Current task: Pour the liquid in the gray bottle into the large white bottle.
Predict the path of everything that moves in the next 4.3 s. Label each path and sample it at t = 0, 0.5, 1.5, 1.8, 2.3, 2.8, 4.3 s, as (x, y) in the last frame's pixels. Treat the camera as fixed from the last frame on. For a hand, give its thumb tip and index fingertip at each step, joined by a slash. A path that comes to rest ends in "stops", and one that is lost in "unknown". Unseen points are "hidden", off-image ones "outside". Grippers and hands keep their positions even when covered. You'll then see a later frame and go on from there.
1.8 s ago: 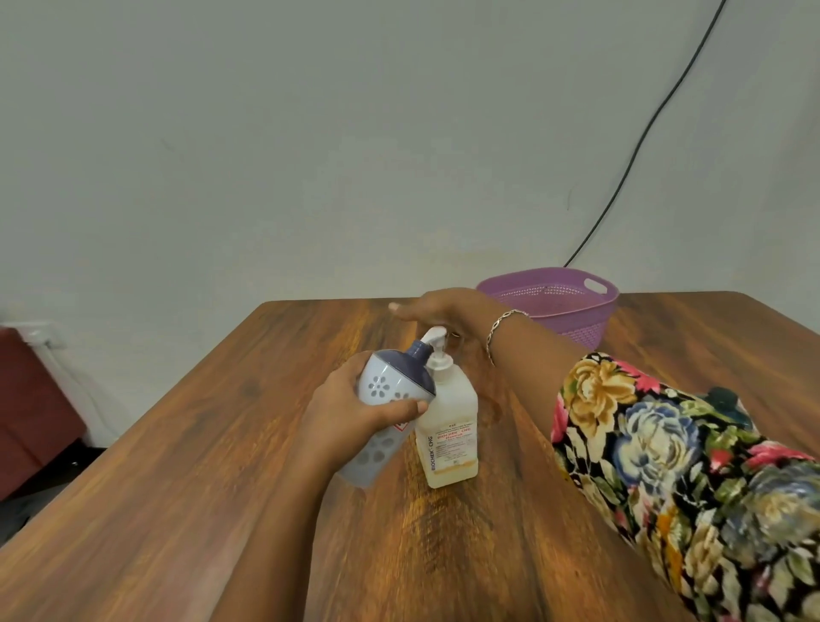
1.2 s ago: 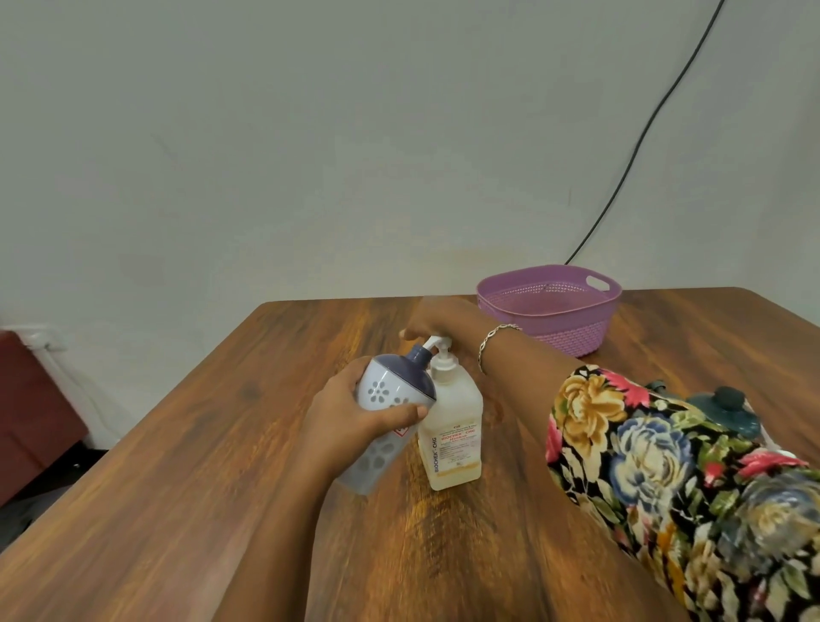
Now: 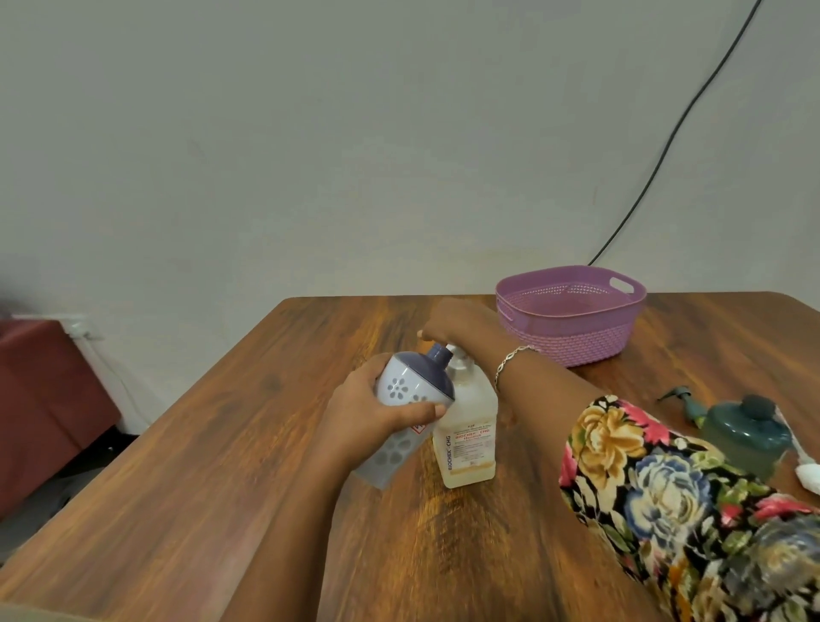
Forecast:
right hand: (423, 333)/(438, 336) (422, 329)/(435, 329) (424, 329)/(441, 333) (425, 325)/(440, 330) (423, 322)/(440, 329) (417, 318)/(440, 326) (410, 308)/(435, 326)

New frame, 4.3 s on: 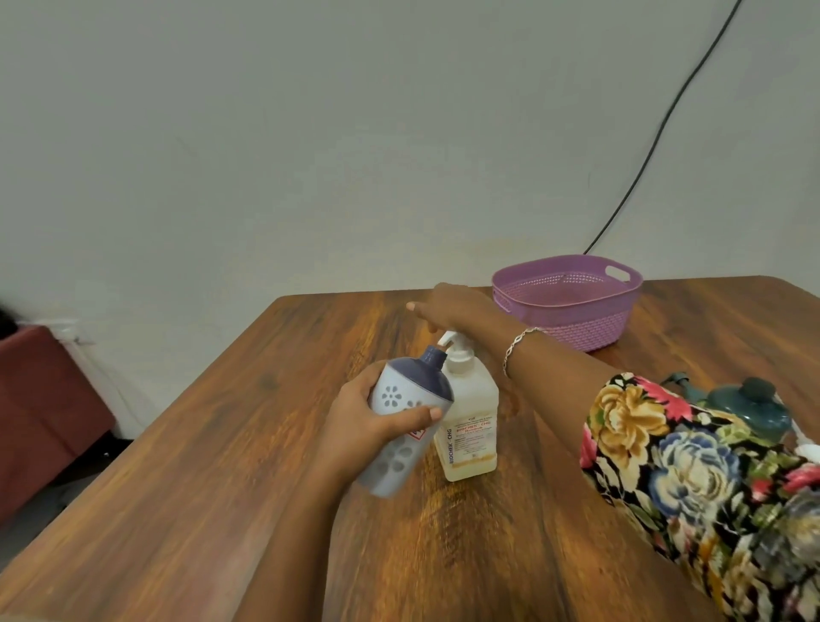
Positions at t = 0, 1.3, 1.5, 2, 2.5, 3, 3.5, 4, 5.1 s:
right hand: (407, 303)/(433, 320) (416, 304)/(434, 307) (411, 302)/(433, 307) (412, 303)/(433, 315) (407, 308)/(434, 322) (405, 301)/(428, 316) (405, 302)/(436, 318) (404, 300)/(427, 317) (388, 304)/(415, 308)

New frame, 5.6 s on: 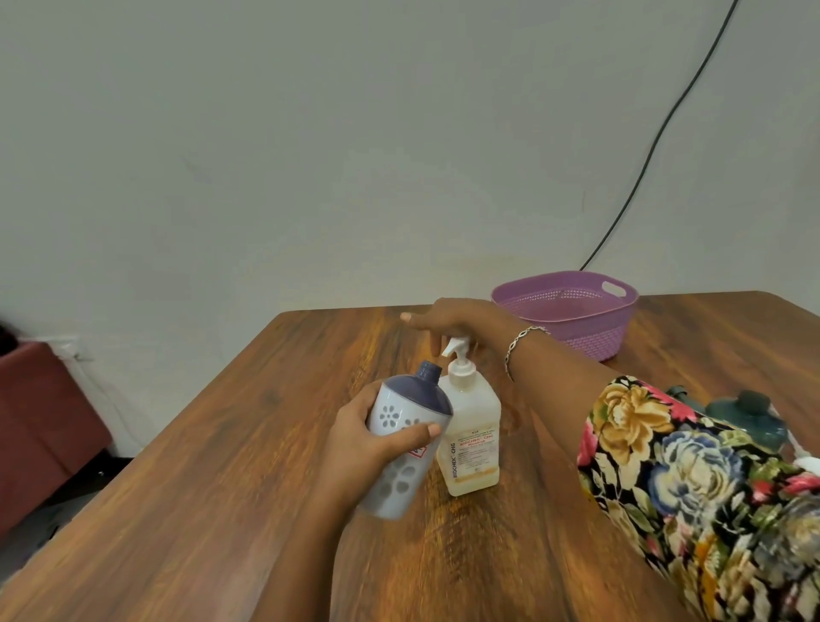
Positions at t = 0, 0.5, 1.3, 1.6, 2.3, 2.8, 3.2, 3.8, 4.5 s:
left hand: (445, 432)/(416, 393) (451, 430)/(425, 390) (449, 433)/(424, 396) stops
right hand: (397, 316)/(427, 341) (408, 318)/(436, 329) (405, 329)/(430, 339) (405, 336)/(431, 345) (401, 331)/(431, 340) (403, 325)/(430, 340) (402, 323)/(431, 339) (401, 319)/(428, 332) (400, 337)/(440, 358)

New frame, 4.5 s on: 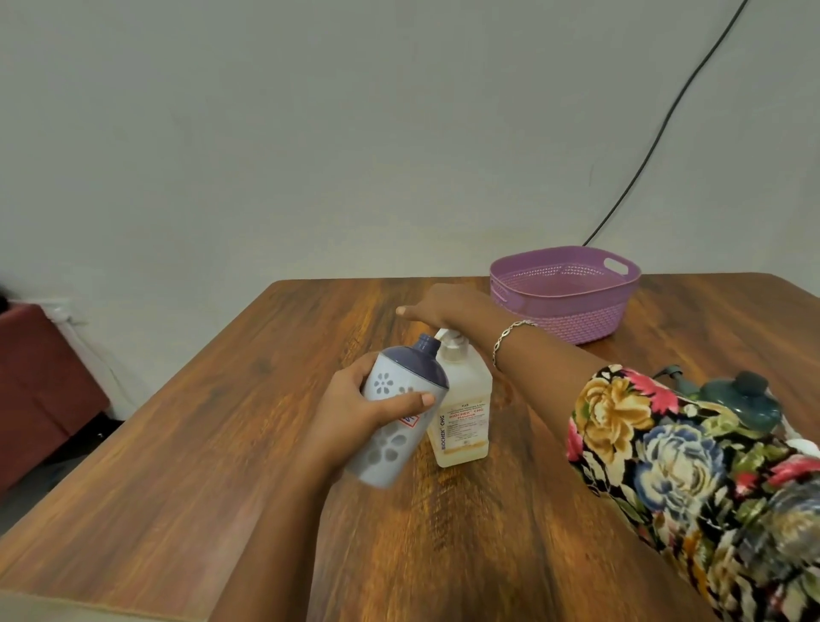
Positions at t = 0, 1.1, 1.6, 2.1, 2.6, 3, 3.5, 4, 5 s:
right hand: (393, 307)/(434, 330) (393, 307)/(426, 319) (398, 302)/(430, 332) (397, 300)/(425, 316) (397, 304)/(425, 319) (396, 312)/(434, 332) (395, 301)/(432, 330) (395, 309)/(421, 317) (385, 298)/(416, 315)

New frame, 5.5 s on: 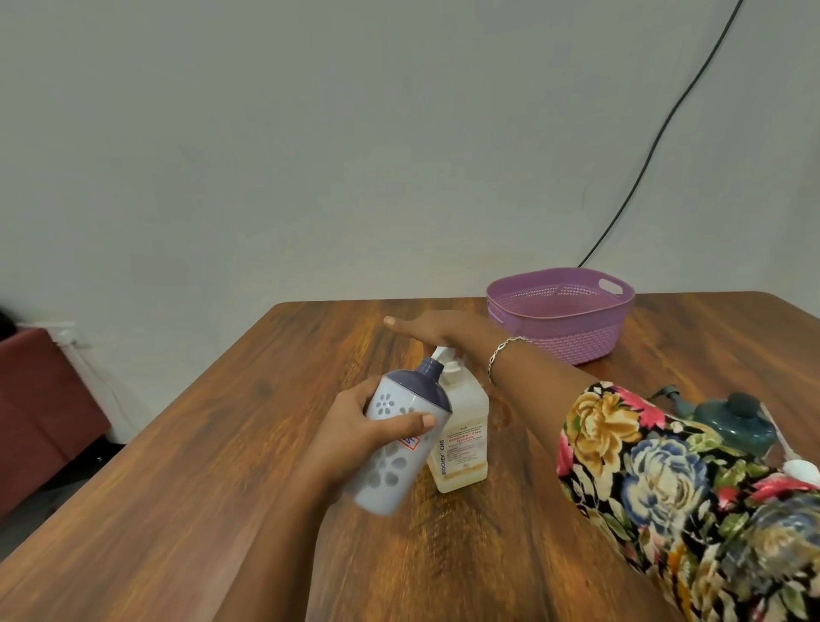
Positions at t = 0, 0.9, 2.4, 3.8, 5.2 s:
left hand: (434, 423)/(418, 401) (439, 426)/(420, 398) (433, 418)/(416, 395) (443, 421)/(425, 397) (456, 428)/(424, 399)
right hand: (382, 318)/(414, 332) (387, 311)/(417, 331) (382, 310)/(412, 327) (399, 297)/(418, 339) (394, 319)/(427, 336)

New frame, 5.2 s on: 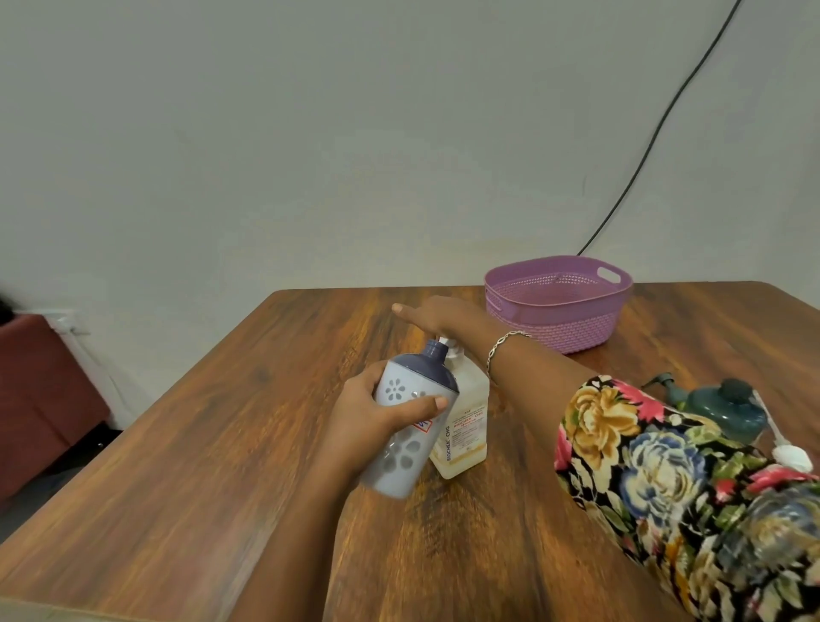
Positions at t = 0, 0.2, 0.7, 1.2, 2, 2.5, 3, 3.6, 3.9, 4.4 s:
left hand: (451, 410)/(420, 383) (455, 405)/(422, 378) (448, 403)/(424, 376) (445, 396)/(424, 375) (453, 398)/(424, 375) (447, 396)/(425, 374) (455, 401)/(423, 380) (446, 393)/(426, 373) stops
right hand: (391, 305)/(424, 322) (391, 292)/(417, 321) (387, 295)/(416, 322) (392, 290)/(415, 322) (393, 295)/(419, 330) (394, 292)/(419, 331) (388, 297)/(421, 328) (389, 284)/(413, 320) (391, 299)/(421, 329) (394, 299)/(422, 329)

